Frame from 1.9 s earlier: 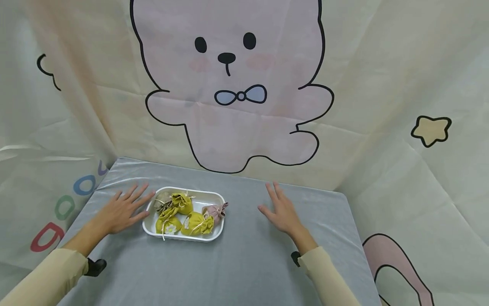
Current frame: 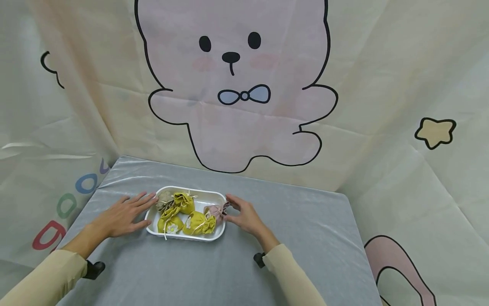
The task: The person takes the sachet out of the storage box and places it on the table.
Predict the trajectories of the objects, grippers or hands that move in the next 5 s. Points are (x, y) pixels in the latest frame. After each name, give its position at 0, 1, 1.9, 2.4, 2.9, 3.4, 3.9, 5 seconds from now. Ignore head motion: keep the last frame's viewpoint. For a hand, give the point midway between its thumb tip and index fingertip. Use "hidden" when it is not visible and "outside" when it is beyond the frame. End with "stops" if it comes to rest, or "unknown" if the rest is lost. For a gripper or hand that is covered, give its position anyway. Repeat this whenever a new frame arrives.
pink drawstring sachet: (215, 212) (215, 212) (212, 212) (212, 211) (215, 210) (221, 205) (236, 197) (249, 203)
right hand: (227, 207) (221, 214) (220, 209) (220, 206) (220, 203) (228, 193) (243, 185) (258, 192)

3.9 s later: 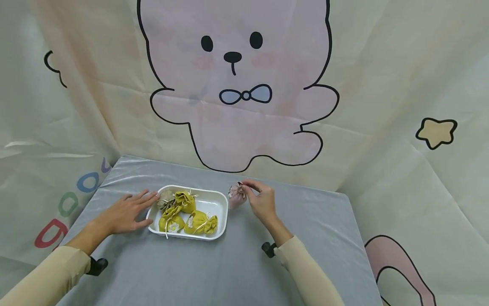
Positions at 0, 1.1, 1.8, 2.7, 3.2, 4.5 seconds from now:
pink drawstring sachet: (237, 196) (251, 202) (250, 203) (261, 205) stops
right hand: (245, 185) (259, 192) (257, 193) (229, 205) (218, 218) (211, 223)

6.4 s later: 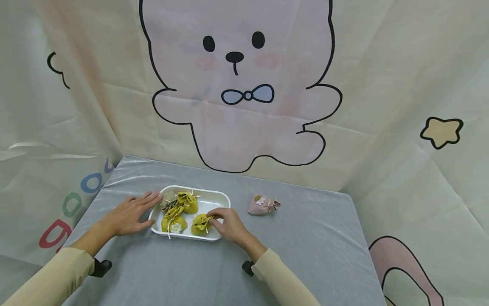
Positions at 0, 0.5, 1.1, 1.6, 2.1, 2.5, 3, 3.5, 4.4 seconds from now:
yellow drawstring sachet: (201, 224) (210, 215) (218, 202) (228, 200) (241, 197) stops
right hand: (209, 220) (216, 211) (225, 197) (237, 194) (251, 191) (251, 190) (249, 189) (250, 191) (224, 187)

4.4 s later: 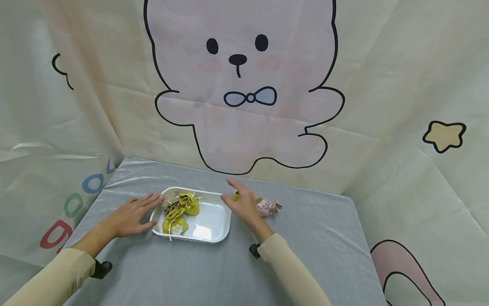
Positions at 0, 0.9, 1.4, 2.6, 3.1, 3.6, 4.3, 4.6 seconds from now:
yellow drawstring sachet: (190, 204) (190, 204) (190, 204) (189, 203) (192, 203) (194, 202) (205, 202) (216, 204)
right hand: (226, 188) (196, 195) (188, 198) (192, 195) (194, 195) (197, 193) (210, 194) (222, 196)

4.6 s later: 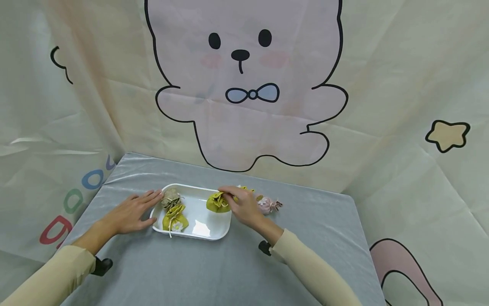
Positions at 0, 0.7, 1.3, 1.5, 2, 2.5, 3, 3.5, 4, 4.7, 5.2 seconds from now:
yellow drawstring sachet: (218, 202) (239, 207) (243, 208) (245, 209) (242, 216) stops
right hand: (224, 194) (246, 200) (253, 201) (253, 202) (248, 210) (246, 209) (236, 206) (210, 203) (187, 208) (175, 212) (173, 212)

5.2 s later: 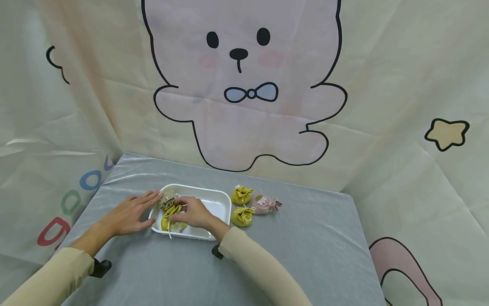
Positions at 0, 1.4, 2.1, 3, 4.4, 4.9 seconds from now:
yellow drawstring sachet: (172, 218) (172, 220) (177, 218) (191, 210) (253, 211) (264, 212)
right hand: (172, 212) (173, 217) (177, 213) (192, 203) (259, 201) (270, 204)

